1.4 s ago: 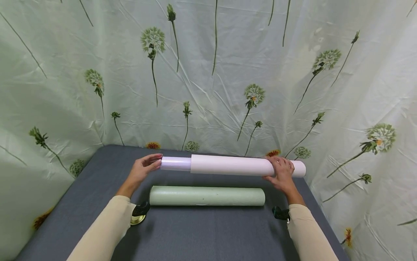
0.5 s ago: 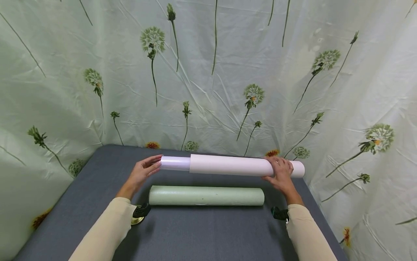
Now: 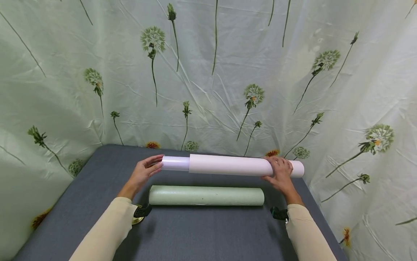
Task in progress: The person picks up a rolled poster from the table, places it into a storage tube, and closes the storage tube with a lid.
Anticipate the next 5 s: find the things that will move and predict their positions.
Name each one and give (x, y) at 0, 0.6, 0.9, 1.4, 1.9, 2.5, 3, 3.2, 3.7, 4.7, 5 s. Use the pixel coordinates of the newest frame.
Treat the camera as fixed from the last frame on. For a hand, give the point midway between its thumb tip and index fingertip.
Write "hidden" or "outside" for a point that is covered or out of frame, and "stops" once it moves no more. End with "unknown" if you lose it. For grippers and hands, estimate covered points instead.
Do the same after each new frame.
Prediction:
left hand: (159, 160) (164, 160) (168, 161) (173, 161) (176, 161) (180, 162) (182, 163) (182, 163) (182, 163) (138, 193) (136, 206)

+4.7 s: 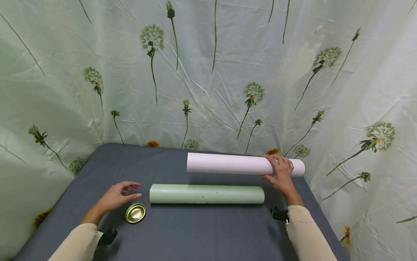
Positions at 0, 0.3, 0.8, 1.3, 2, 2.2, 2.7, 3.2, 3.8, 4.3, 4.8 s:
round gold metal lid: (136, 213) (136, 213) (135, 213) (135, 211) (133, 207) (133, 203) (133, 192) (136, 184) (145, 176) (150, 172) (157, 170)
left hand: (139, 191) (137, 204) (137, 217) (136, 215) (134, 209) (133, 205) (134, 195) (136, 186) (145, 178) (150, 173) (157, 171)

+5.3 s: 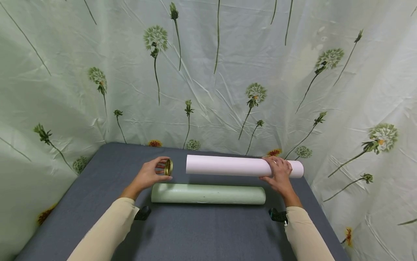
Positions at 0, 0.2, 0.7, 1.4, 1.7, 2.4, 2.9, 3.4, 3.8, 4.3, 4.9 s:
round gold metal lid: (168, 167) (170, 167) (175, 165) (182, 164) (183, 164) (183, 164) (183, 164) hidden hidden hidden hidden
left hand: (167, 169) (169, 168) (174, 166) (181, 166) (182, 165) (182, 162) (181, 162) (181, 163) (180, 163) (180, 164) (188, 170)

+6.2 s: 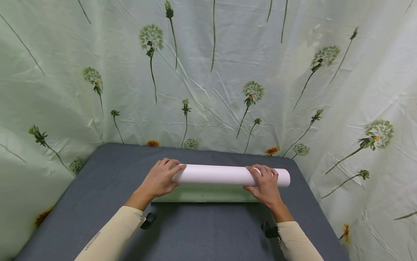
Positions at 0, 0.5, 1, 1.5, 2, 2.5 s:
pink storage tube: (229, 175) (222, 183) (215, 194) (211, 205) (208, 210) hidden
left hand: (180, 177) (170, 185) (163, 197) (158, 209) (158, 214) unknown
right hand: (244, 179) (237, 187) (230, 199) (226, 208) (224, 214) unknown

